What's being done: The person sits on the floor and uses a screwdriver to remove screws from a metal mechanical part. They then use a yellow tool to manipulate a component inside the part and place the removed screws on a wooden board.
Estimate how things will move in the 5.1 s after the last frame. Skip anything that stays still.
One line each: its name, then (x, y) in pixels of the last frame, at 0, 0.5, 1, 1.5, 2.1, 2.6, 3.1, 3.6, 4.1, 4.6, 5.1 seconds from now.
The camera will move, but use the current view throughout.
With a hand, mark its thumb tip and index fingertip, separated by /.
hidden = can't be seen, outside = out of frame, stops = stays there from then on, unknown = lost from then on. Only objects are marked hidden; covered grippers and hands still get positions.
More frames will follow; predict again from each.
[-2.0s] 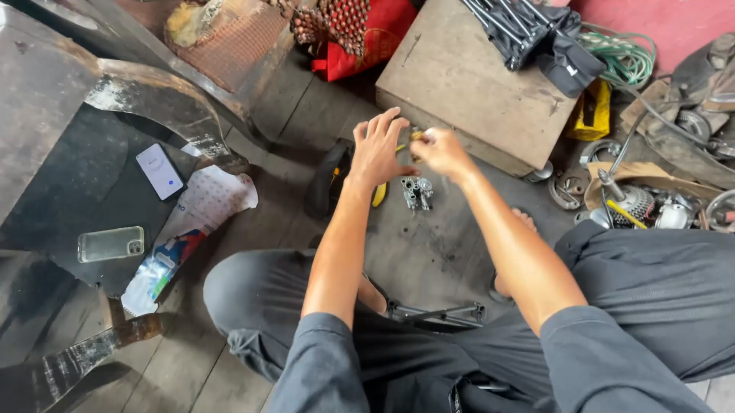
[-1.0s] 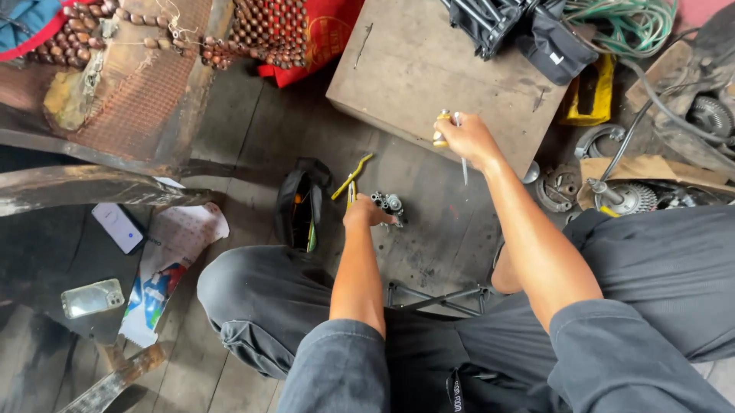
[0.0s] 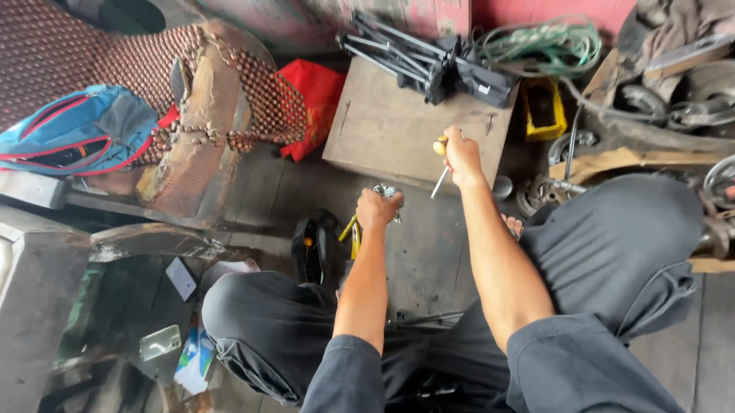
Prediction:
small grey metal carburetor: (387, 196) (413, 164) (403, 145) stops
screwdriver with yellow and red handle: (442, 155) (465, 119) (433, 108) (437, 118) (427, 105) (461, 103) (452, 106) (406, 125) (411, 125) (413, 123) (399, 105)
left hand: (402, 196)/(374, 199) (427, 165)/(402, 167) (415, 150)/(392, 143) (376, 105)/(378, 120) (420, 147)/(418, 161) (416, 156)/(425, 158) (407, 143)/(418, 148) (381, 111)/(389, 116) (390, 115)/(399, 119) (377, 91)/(385, 114) (284, 110)/(284, 126)
right hand: (447, 131)/(442, 145) (463, 94)/(462, 109) (426, 92)/(429, 111) (427, 109)/(435, 129) (420, 96)/(419, 102) (463, 97)/(467, 85) (452, 105)/(456, 87) (414, 139)/(410, 122) (417, 134)/(422, 126) (415, 130)/(417, 123) (400, 113)/(396, 109)

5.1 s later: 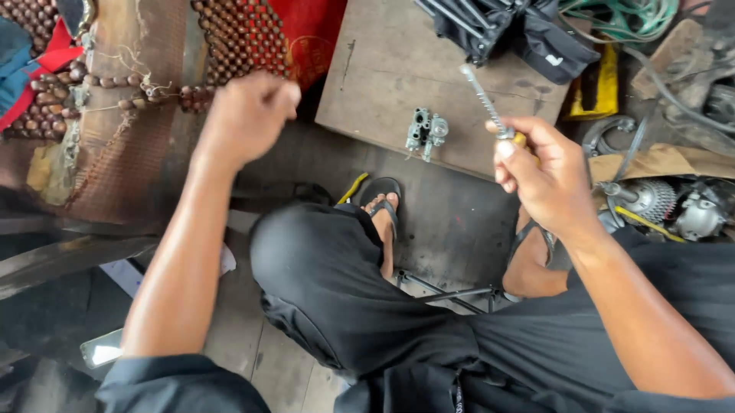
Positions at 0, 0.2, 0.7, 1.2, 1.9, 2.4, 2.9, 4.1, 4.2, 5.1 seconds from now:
small grey metal carburetor: (427, 133) (427, 133) (427, 133) (427, 133) (427, 133) (427, 133) (427, 133) (464, 116) (476, 116) (485, 144)
screwdriver with yellow and red handle: (502, 126) (497, 141) (479, 135) (364, 150) (439, 103) (484, 105) (561, 91) (695, 109) (675, 112) (612, 146)
yellow-handled pliers: (351, 189) (351, 189) (343, 182) (355, 199) (380, 64) (365, 99) stops
left hand: (292, 91)/(290, 115) (336, 177)/(330, 180) (345, 203)/(340, 202) (353, 212)/(348, 217) (386, 89)/(369, 87) (358, 99)/(345, 103) (363, 51)/(341, 56) (489, 122)/(445, 112) (511, 124)/(458, 108) (476, 125)/(476, 120)
right hand: (504, 142)/(490, 127) (498, 152)/(487, 140) (476, 148)/(475, 135) (365, 156)/(364, 146) (437, 110)/(435, 106) (480, 113)/(478, 105) (572, 107)/(555, 105) (698, 125)/(674, 115) (676, 128)/(655, 119) (614, 175)/(606, 138)

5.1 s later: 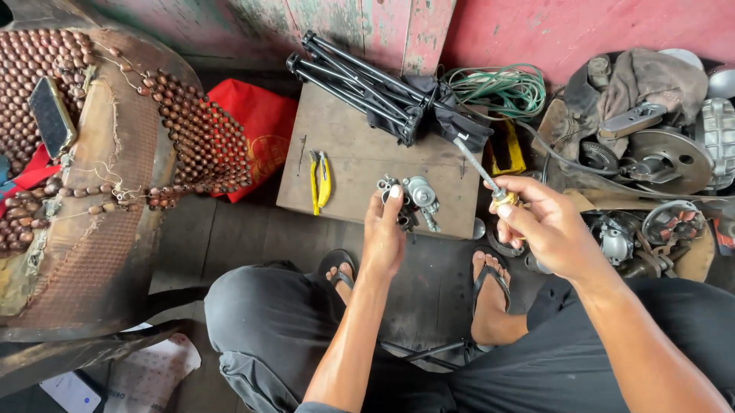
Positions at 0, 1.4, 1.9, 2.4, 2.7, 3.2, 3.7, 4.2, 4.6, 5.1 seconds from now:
small grey metal carburetor: (409, 201) (388, 207) (388, 209) (387, 209) (387, 208) (388, 209) (390, 208) (391, 209) (389, 212) (384, 215)
screwdriver with yellow and red handle: (497, 190) (483, 236) (484, 240) (481, 238) (481, 237) (481, 237) (482, 237) (480, 239) (474, 239) (471, 242)
left hand: (398, 187)/(400, 184) (362, 196)/(378, 182) (371, 201)/(376, 186) (370, 201)/(374, 187) (374, 201)/(375, 187) (376, 202)/(375, 186) (379, 203)/(377, 187) (383, 204)/(379, 188) (377, 204)/(377, 193) (373, 205)/(375, 195)
right hand: (504, 211)/(492, 185) (491, 247)/(479, 234) (487, 253)/(477, 238) (486, 250)/(476, 239) (486, 248)/(475, 238) (487, 249)/(476, 239) (489, 248)/(477, 239) (483, 249)/(474, 238) (477, 246)/(475, 256) (471, 247)/(478, 250)

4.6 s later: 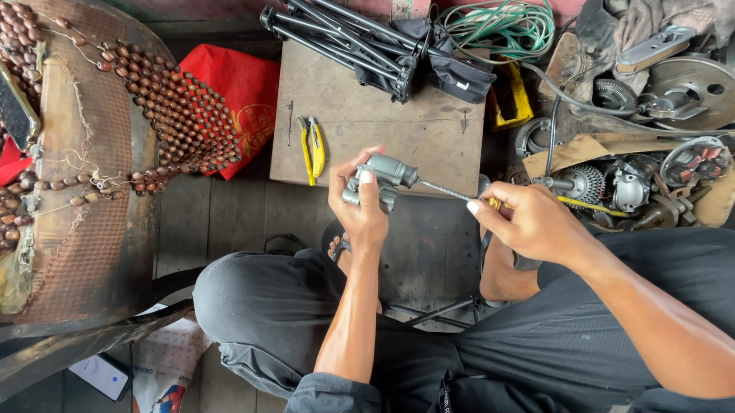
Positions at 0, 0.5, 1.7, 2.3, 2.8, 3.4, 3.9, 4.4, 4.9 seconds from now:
small grey metal carburetor: (382, 179) (378, 182) (422, 203) stops
screwdriver with yellow and red handle: (478, 201) (474, 203) (482, 198) (489, 189) (490, 189) (493, 189) (490, 190) stops
left hand: (368, 172)/(368, 159) (365, 173)/(367, 161) (389, 180)/(420, 182) (392, 179)/(422, 183) (393, 178)/(434, 179) stops
right hand: (481, 207)/(479, 219) (474, 209)/(483, 211) (488, 215)/(496, 182) (521, 205)/(519, 171) (506, 212)/(518, 169) (522, 204)/(530, 162) (518, 214)/(519, 171) (504, 216)/(513, 181) (517, 213)/(517, 183)

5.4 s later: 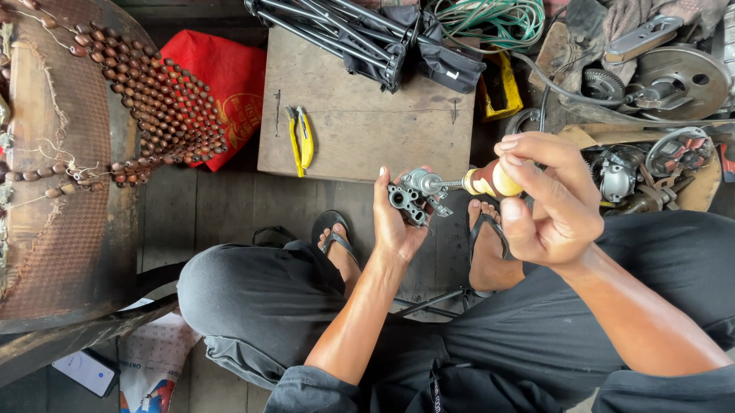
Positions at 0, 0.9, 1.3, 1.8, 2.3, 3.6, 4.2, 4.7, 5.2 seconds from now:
small grey metal carburetor: (417, 195) (424, 203) (424, 203) (426, 204) (427, 204) (426, 202) (424, 202) (418, 194) (354, 157)
screwdriver with yellow and red handle: (480, 181) (477, 177) (472, 179) (477, 177) (471, 177) (467, 174) (468, 182) (498, 120) (432, 77)
left hand: (384, 170)/(423, 171) (394, 175)/(417, 184) (393, 174)/(416, 184) (393, 174)/(418, 184) (395, 174)/(421, 181) (394, 173)/(423, 178) (391, 173)/(421, 177) (382, 169)/(412, 173) (313, 142)/(348, 140)
right hand: (517, 201)/(510, 165) (456, 192)/(470, 140) (450, 188)/(455, 159) (450, 188)/(448, 178) (444, 193)/(448, 185) (447, 194)/(448, 176) (446, 187)/(445, 181) (474, 142)/(464, 140) (394, 70)/(409, 100)

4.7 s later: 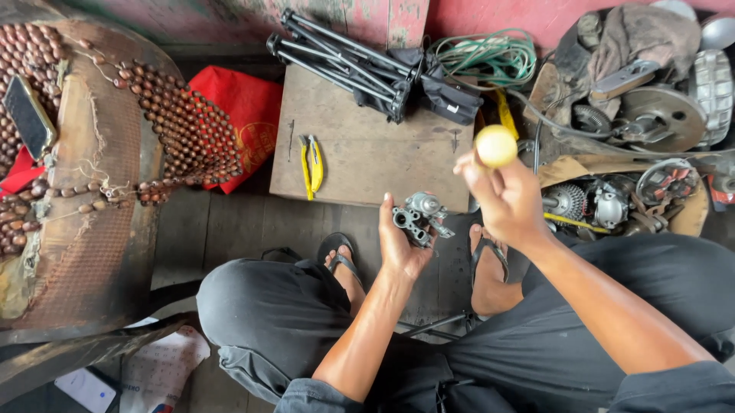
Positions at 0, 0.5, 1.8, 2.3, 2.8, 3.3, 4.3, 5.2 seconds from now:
small grey metal carburetor: (420, 218) (361, 183) (473, 147) outside (733, 407) (693, 358) (715, 353) (721, 333)
screwdriver with yellow and red handle: (491, 150) (432, 113) (582, 26) outside outside outside outside outside
folded black camping stool: (378, 71) (378, 71) (691, 22) outside outside outside outside outside
left hand: (387, 194)/(415, 198) (323, 169)/(355, 167) (432, 113)/(487, 109) outside outside (707, 317)/(695, 341) (714, 310)/(725, 332) (731, 288)/(719, 311)
right hand: (471, 169)/(462, 167) (398, 106)/(411, 133) (654, 43)/(652, 33) outside outside outside outside outside

